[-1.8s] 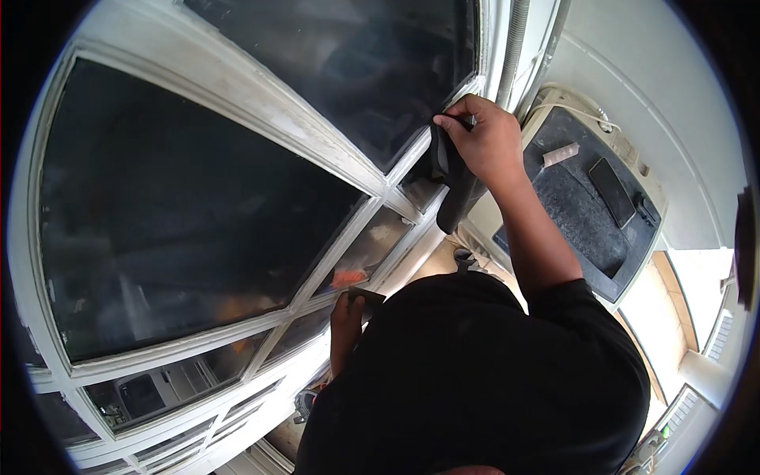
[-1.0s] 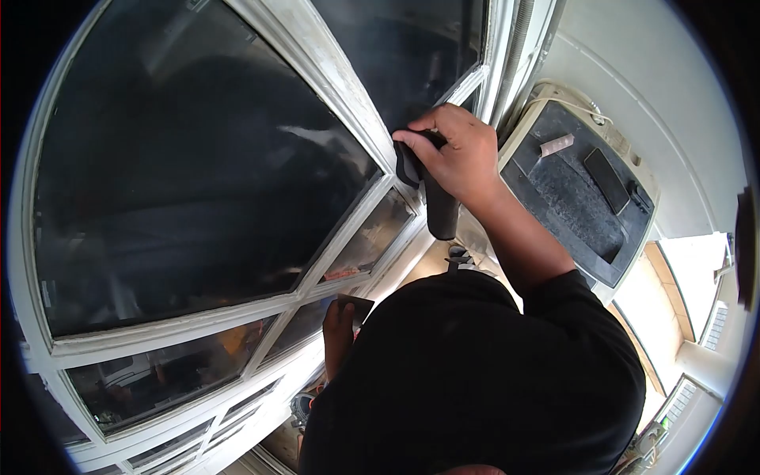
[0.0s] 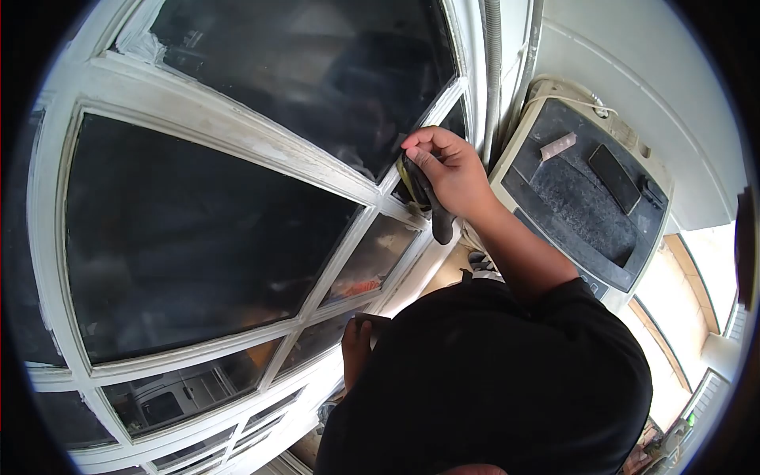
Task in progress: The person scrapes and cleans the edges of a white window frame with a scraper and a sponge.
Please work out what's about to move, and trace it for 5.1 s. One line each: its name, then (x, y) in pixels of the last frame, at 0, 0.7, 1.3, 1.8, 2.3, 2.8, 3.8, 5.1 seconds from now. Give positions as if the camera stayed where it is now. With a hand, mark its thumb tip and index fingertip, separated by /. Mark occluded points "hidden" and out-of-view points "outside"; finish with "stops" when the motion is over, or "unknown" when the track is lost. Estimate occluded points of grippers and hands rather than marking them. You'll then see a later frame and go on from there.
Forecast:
gray and yellow cleaning cloth: (424, 192) (449, 156) (462, 133) (438, 200) (428, 228) (419, 224) (418, 249) (417, 251)
metal scraper with cream handle: (375, 324) (387, 318) (391, 318) (413, 293) (421, 254) (438, 241) (460, 113) (458, 109)
left hand: (367, 322)/(367, 320) (380, 318)/(380, 317) (384, 317)/(383, 318) (403, 291)/(403, 285) (425, 263)/(423, 256) (421, 247)/(418, 265) (397, 267)/(394, 255) (394, 266)/(392, 256)
right hand: (406, 152)/(407, 149) (439, 106)/(442, 100) (454, 99)/(450, 91) (435, 194)/(428, 188) (442, 225)/(447, 212) (444, 243)/(450, 229) (468, 115)/(463, 97) (468, 108)/(466, 90)

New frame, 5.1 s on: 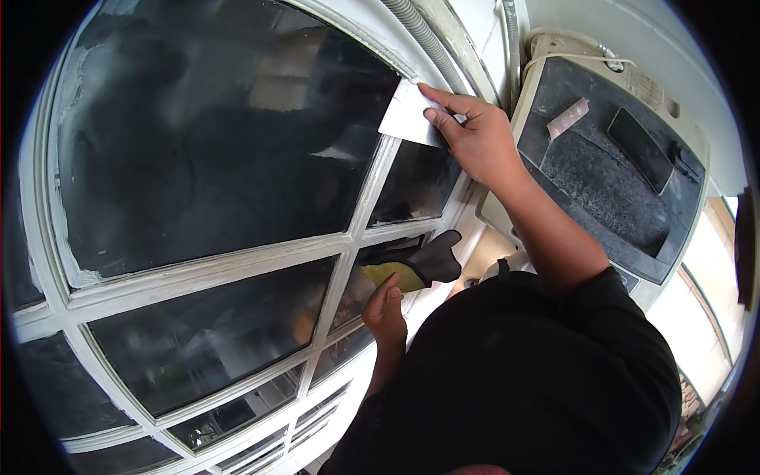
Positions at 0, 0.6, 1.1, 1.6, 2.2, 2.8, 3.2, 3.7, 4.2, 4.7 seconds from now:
gray and yellow cleaning cloth: (417, 267) (417, 267) (417, 267) (417, 270) (417, 272) (415, 276) (415, 276) (412, 276) (409, 279) (403, 287)
metal scraper with cream handle: (419, 118) (412, 113) (409, 112) (405, 109) (408, 112) (427, 133) (423, 128) (425, 118) (418, 128) (416, 124)
right hand: (430, 114)/(424, 90) (425, 111)/(419, 85) (420, 111)/(414, 87) (420, 105)/(412, 79) (420, 113)/(415, 88) (440, 130)/(433, 104) (439, 126)/(431, 103) (445, 108)/(433, 92) (428, 146)/(431, 99) (427, 149)/(429, 96)

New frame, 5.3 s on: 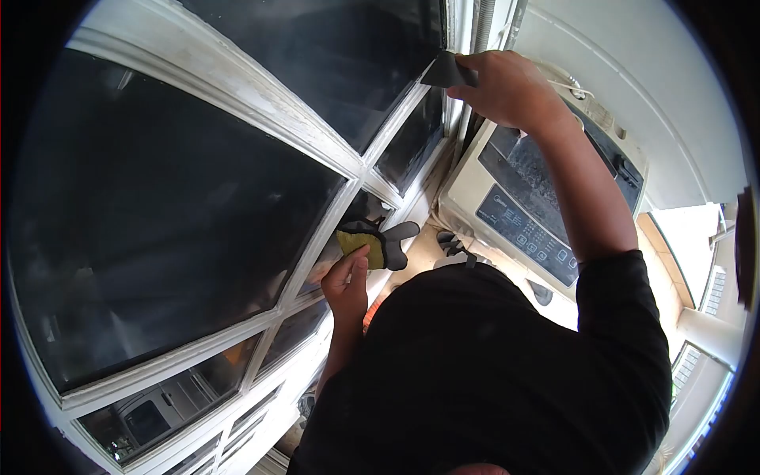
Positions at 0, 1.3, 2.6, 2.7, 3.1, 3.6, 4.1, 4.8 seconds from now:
metal scraper with cream handle: (449, 72) (445, 74) (451, 87) (449, 88) (442, 87) (433, 96) (437, 98) (442, 94)
right hand: (458, 91)/(463, 61) (451, 97)/(459, 70) (461, 103)/(461, 71) (459, 104)/(457, 72) (458, 106)/(453, 78) (451, 116)/(449, 83) (454, 116)/(449, 82) (459, 112)/(453, 80)

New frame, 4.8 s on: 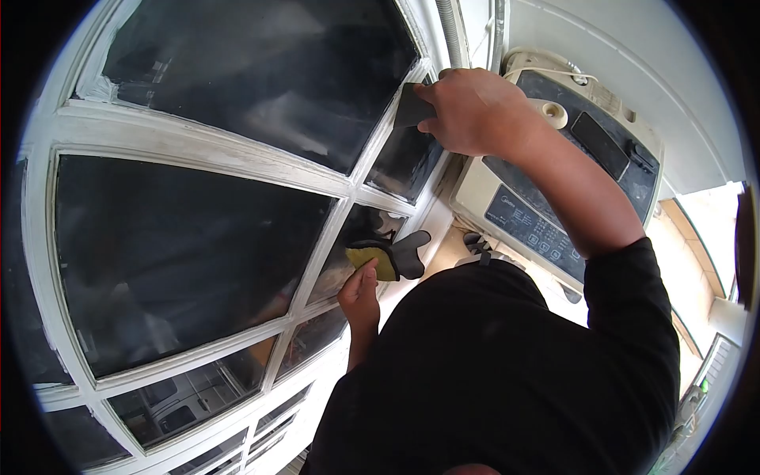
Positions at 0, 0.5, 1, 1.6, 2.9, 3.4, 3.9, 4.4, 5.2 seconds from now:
gray and yellow cleaning cloth: (389, 258) (391, 255) (384, 257) (391, 257) (389, 251) (386, 258) (384, 264) (379, 269) (388, 262)
metal scraper with cream handle: (416, 107) (414, 107) (413, 103) (414, 99) (413, 94) (417, 102) (413, 113) (418, 94) (445, 104)
left hand: (371, 267)/(372, 258) (372, 264)/(375, 255) (369, 265)/(372, 257) (370, 265)/(373, 258) (371, 258)/(373, 250) (368, 265)/(371, 256) (365, 273)/(368, 265) (358, 277)/(362, 269) (368, 275)/(370, 268)
right hand: (433, 122)/(426, 91) (429, 122)/(424, 86) (434, 122)/(430, 92) (433, 118)/(428, 87) (425, 107)/(435, 89) (432, 116)/(425, 82) (426, 133)/(422, 100) (429, 109)/(435, 79) (453, 124)/(455, 83)

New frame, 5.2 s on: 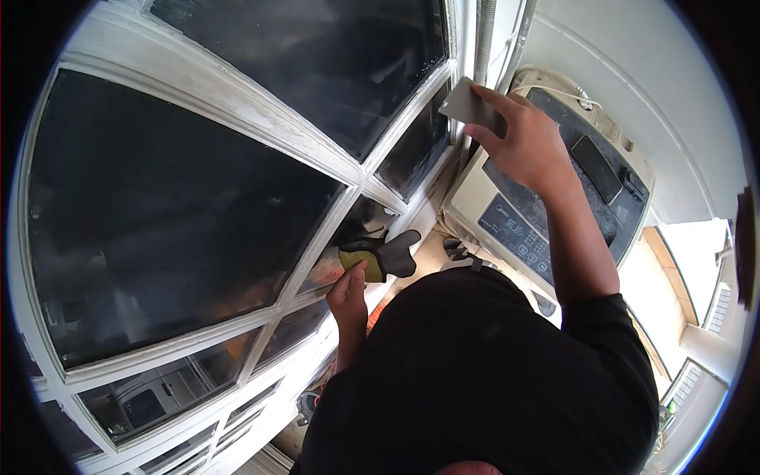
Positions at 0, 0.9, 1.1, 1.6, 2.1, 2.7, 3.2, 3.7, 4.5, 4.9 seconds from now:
gray and yellow cleaning cloth: (381, 258) (402, 238) (403, 274) (405, 314) (445, 251) (460, 109) (439, 119) (442, 102) (441, 140) (451, 151)
metal scraper with cream handle: (471, 107) (442, 243) (424, 277) (461, 318) (469, 247) (475, 101) (437, 76) (454, 82) (458, 145) (436, 118)
left hand: (360, 270)/(362, 262) (402, 249)/(405, 239) (396, 274)/(394, 261) (387, 311)/(384, 303) (447, 250)/(459, 244) (443, 154)/(431, 108) (421, 150)/(416, 118) (437, 171)/(443, 139) (444, 224)/(455, 193) (428, 200)/(431, 171)
right hand: (477, 128)/(483, 89) (456, 252)/(421, 220) (465, 289)/(427, 261) (469, 338)/(474, 297) (456, 271)/(471, 222) (474, 116)/(478, 81) (449, 86)/(454, 57) (447, 84)/(460, 54) (441, 148)/(453, 112) (442, 118)/(441, 81)

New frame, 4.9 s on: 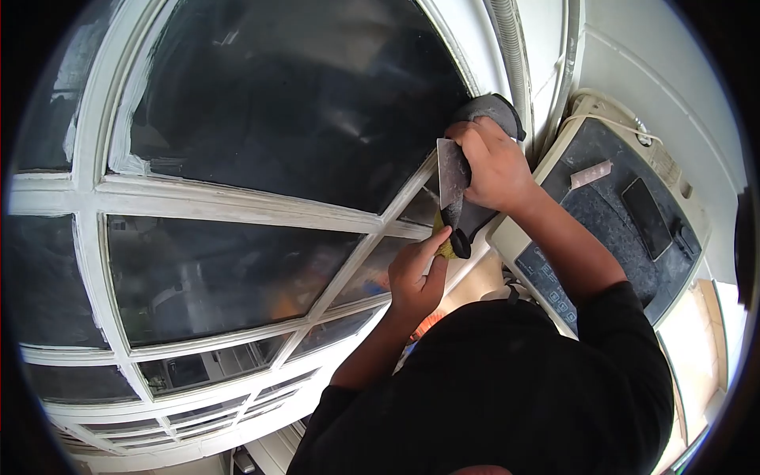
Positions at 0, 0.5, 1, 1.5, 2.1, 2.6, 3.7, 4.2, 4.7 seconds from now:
gray and yellow cleaning cloth: (465, 208) (433, 246) (428, 240) (443, 261) (443, 257) (422, 293) (424, 281) stops
metal scraper with cream handle: (452, 172) (472, 247) (422, 242) (522, 191) (471, 161) (464, 148) (463, 148) (468, 143) (466, 141)
left hand: (440, 252)/(443, 227) (437, 307)/(439, 308) (415, 285)/(417, 281) (408, 259)/(407, 243) (397, 285)/(393, 268) (396, 291)/(396, 278) stops
right hand: (464, 169)/(455, 135) (440, 255)/(441, 222) (433, 236)/(411, 209) (494, 205)/(509, 183) (478, 173)/(480, 133) (471, 159)/(473, 117) (468, 153)/(466, 114) stops

